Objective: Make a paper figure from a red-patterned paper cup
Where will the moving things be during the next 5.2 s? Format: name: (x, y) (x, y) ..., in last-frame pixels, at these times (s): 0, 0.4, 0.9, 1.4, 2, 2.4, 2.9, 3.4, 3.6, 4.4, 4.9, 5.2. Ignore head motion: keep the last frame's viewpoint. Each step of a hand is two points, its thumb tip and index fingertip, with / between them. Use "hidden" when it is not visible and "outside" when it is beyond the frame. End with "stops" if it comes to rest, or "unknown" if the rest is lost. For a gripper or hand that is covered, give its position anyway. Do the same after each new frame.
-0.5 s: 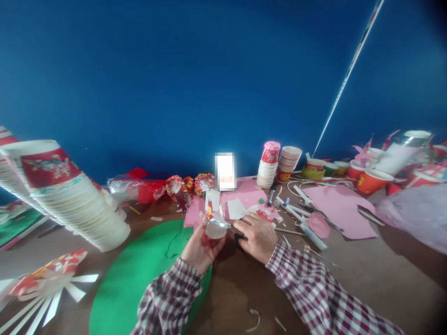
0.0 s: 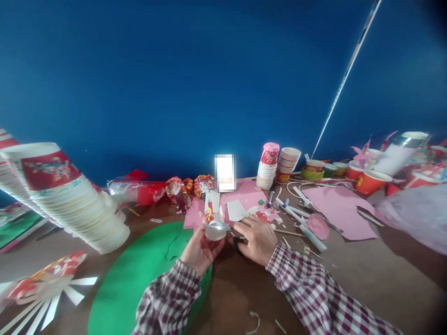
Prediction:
red-patterned paper cup cut into strips: (215, 226) (216, 226) (216, 226) (215, 226) (216, 226) (216, 226) (216, 226) (206, 214) (206, 215) (201, 222) stops
black-handled scissors: (233, 233) (233, 233) (232, 233) (232, 233) (232, 232) (232, 232) (232, 231) (251, 210) (251, 212) (230, 232) stops
left hand: (207, 225)/(215, 222) (210, 225)/(215, 220) (210, 225)/(216, 221) (210, 224)/(216, 222) (209, 223)/(215, 223) (209, 223)/(216, 223) (209, 221)/(216, 222) (207, 225)/(207, 222) (206, 228)/(207, 217) (218, 229)/(210, 218) stops
right hand: (234, 239)/(232, 228) (232, 242)/(232, 230) (232, 241)/(232, 229) (235, 239)/(233, 230) (235, 237)/(233, 230) (237, 238)/(233, 230) (237, 236)/(230, 228) (253, 218)/(258, 211) (255, 220)/(259, 211) (231, 232)/(228, 235) (229, 235)/(226, 236) (229, 235)/(226, 236)

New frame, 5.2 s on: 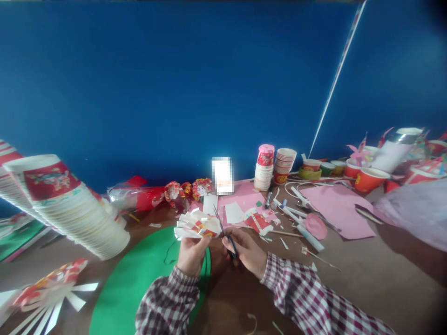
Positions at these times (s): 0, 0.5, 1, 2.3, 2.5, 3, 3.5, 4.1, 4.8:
red-patterned paper cup cut into strips: (198, 226) (198, 226) (197, 225) (198, 219) (197, 220) (190, 222) (199, 268) (203, 295) (206, 277)
black-handled scissors: (224, 234) (225, 234) (224, 233) (236, 226) (235, 228) (231, 234) (225, 239) (228, 262) (228, 262)
left hand: (215, 234)/(208, 224) (214, 232)/(208, 225) (211, 231)/(206, 221) (204, 231)/(202, 217) (197, 231)/(195, 221) (192, 222)/(192, 216) (208, 276)/(206, 259) (216, 306)/(210, 286) (213, 292)/(198, 262)
right hand: (224, 238)/(222, 238) (223, 239)/(222, 239) (223, 239)/(223, 240) (241, 235)/(239, 227) (241, 237)/(238, 222) (235, 245)/(239, 233) (229, 257)/(234, 249) (234, 266)/(234, 265) (224, 309)/(225, 289)

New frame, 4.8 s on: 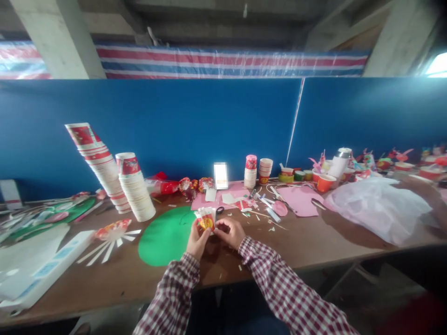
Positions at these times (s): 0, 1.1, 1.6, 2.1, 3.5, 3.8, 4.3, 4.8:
red-patterned paper cup cut into strips: (207, 221) (217, 213) (212, 213) (212, 214) (203, 207) (209, 210) stops
thin wooden stick: (260, 214) (260, 214) (251, 210) (237, 204) (222, 194) (223, 193) (228, 198) (221, 193)
left hand: (210, 227)/(202, 218) (221, 207)/(221, 206) (217, 210)/(217, 206) (217, 211)/(218, 207) (206, 198)/(203, 193) (213, 203)/(212, 203) stops
right hand: (215, 231)/(216, 227) (222, 211)/(220, 211) (250, 211)/(249, 207) (247, 209)/(243, 203) (228, 199)/(224, 200) (232, 196)/(229, 195) (228, 200)/(229, 202) (230, 202)/(229, 203)

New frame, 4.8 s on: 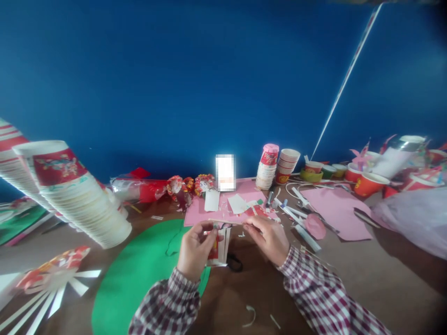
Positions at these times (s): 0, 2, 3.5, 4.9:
red-patterned paper cup cut into strips: (217, 246) (226, 233) (187, 219) (207, 223)
black-handled scissors: (230, 256) (230, 256) (243, 236) (244, 233)
thin wooden stick: (237, 223) (282, 233) stops
left hand: (220, 229)/(216, 225) (228, 234)/(219, 218) (198, 218)/(193, 217) (213, 231)/(213, 223)
right hand: (248, 226)/(244, 227) (233, 243)/(227, 240) (248, 245)/(244, 241) (238, 242)/(238, 226)

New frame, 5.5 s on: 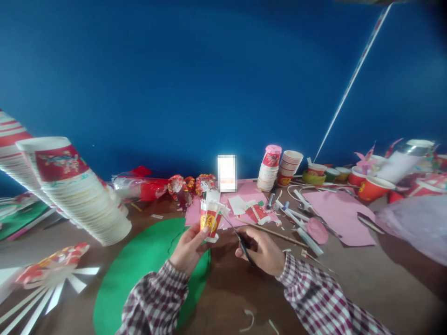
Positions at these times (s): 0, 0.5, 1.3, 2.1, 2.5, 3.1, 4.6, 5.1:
black-handled scissors: (239, 238) (241, 236) (239, 236) (239, 237) (239, 233) (240, 234) (244, 230) (239, 235)
left hand: (210, 228)/(212, 223) (203, 223)/(203, 219) (203, 222)/(204, 220) (202, 221)/(203, 220) (198, 220)/(200, 217) (207, 224)/(208, 221) (206, 224)/(205, 218) (208, 226)/(204, 217)
right hand: (235, 254)/(233, 235) (239, 250)/(235, 236) (239, 249)/(234, 236) (236, 251)/(236, 246) (238, 251)/(237, 241) (238, 250)/(236, 240) (240, 242)/(240, 239) (238, 250)/(238, 245)

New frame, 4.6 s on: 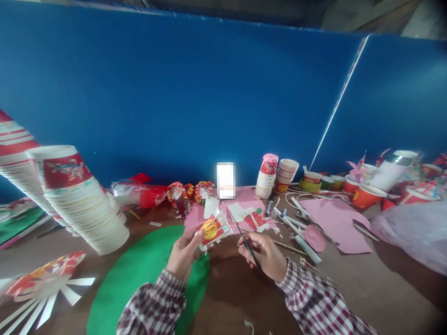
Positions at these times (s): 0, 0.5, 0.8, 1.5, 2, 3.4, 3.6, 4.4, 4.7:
left hand: (206, 231)/(205, 226) (208, 234)/(204, 224) (210, 236)/(207, 226) (212, 240)/(208, 226) (213, 239)/(209, 228) (210, 236)/(199, 219) (207, 233)/(201, 221) (210, 235)/(204, 223) (210, 236)/(205, 223)

